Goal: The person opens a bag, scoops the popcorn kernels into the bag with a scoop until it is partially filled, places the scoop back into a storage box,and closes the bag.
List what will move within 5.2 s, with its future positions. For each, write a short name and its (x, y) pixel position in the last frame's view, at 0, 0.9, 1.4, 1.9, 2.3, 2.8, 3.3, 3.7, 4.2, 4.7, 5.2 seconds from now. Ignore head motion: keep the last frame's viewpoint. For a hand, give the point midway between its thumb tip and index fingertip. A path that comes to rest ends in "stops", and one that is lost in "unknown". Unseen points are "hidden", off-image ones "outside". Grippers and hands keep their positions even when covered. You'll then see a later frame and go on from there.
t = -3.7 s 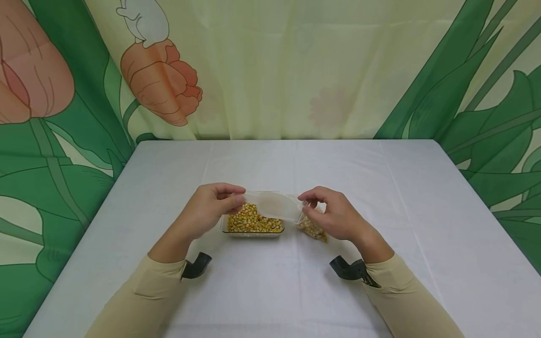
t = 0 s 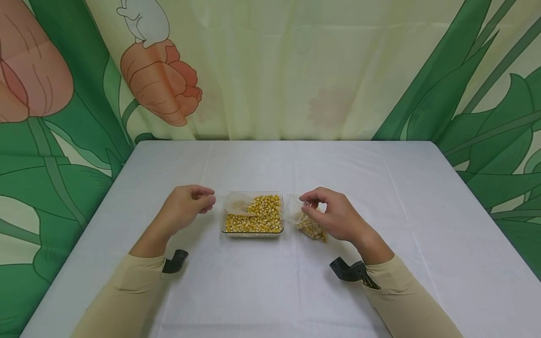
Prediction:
translucent plastic scoop: (235, 203) (239, 207) (240, 207) (243, 208) (244, 209) (245, 207) (246, 207) (247, 204) (252, 202) (262, 202) (272, 202)
left hand: (215, 197) (221, 203) (223, 205) (222, 204) (221, 204) (218, 204) (218, 204) (221, 203) (225, 201) (232, 200) (243, 198)

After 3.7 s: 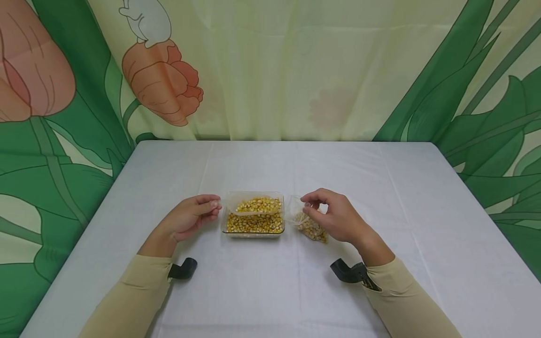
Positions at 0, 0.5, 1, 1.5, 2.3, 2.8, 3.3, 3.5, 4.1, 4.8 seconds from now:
translucent plastic scoop: (248, 205) (253, 202) (263, 202) (273, 203) (282, 205) (283, 204) (281, 201) (280, 201) (278, 203) (254, 195)
left hand: (222, 203) (226, 202) (233, 200) (244, 198) (257, 197) (259, 195) (257, 192) (256, 192) (253, 194) (224, 183)

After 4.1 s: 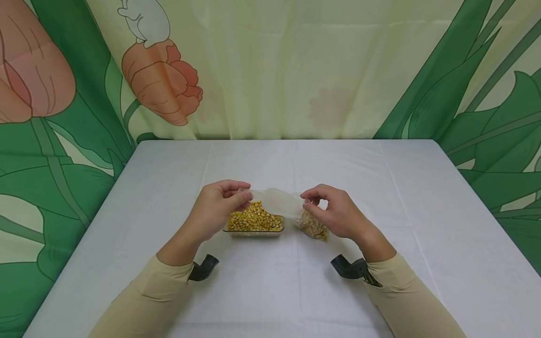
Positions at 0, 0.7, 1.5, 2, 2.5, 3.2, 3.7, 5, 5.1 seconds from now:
translucent plastic scoop: (277, 202) (254, 194) (226, 196) (223, 198) (228, 204) (231, 209) (234, 212) (236, 220) (236, 220)
left hand: (253, 193) (224, 182) (203, 174) (207, 174) (213, 181) (215, 190) (216, 196) (214, 216) (214, 216)

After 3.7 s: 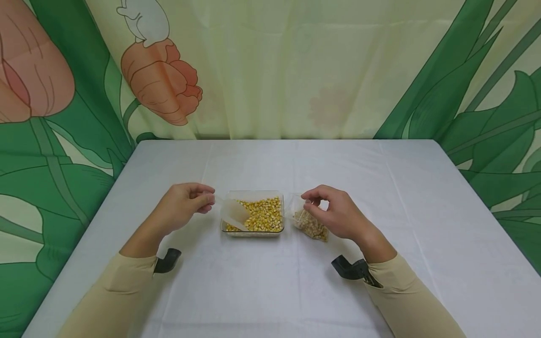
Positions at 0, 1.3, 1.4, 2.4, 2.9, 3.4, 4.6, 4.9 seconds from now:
translucent plastic scoop: (233, 212) (236, 220) (236, 220) (239, 219) (243, 218) (244, 217) (241, 208) (242, 205)
left hand: (216, 196) (214, 216) (214, 216) (216, 216) (220, 216) (218, 213) (208, 206) (209, 204)

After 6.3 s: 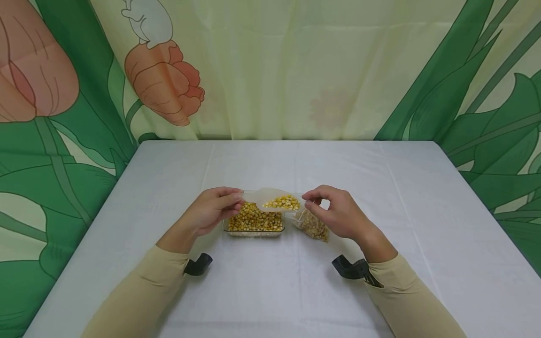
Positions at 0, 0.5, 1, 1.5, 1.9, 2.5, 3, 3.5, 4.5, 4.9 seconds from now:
translucent plastic scoop: (273, 200) (278, 202) (284, 204) (285, 204) (283, 201) (278, 198) (267, 197) (244, 194) (234, 196) (239, 201)
left hand: (244, 196) (253, 194) (263, 194) (263, 193) (260, 188) (252, 184) (237, 185) (216, 181) (215, 181) (220, 186)

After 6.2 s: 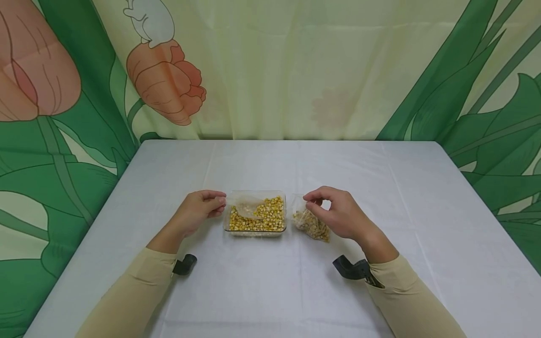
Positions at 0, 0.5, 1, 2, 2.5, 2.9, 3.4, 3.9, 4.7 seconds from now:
translucent plastic scoop: (246, 207) (248, 207) (248, 208) (249, 203) (249, 202) (254, 199) (265, 197) (277, 200) (282, 198)
left hand: (227, 199) (227, 200) (226, 200) (220, 196) (219, 196) (223, 191) (233, 189) (245, 190) (254, 187)

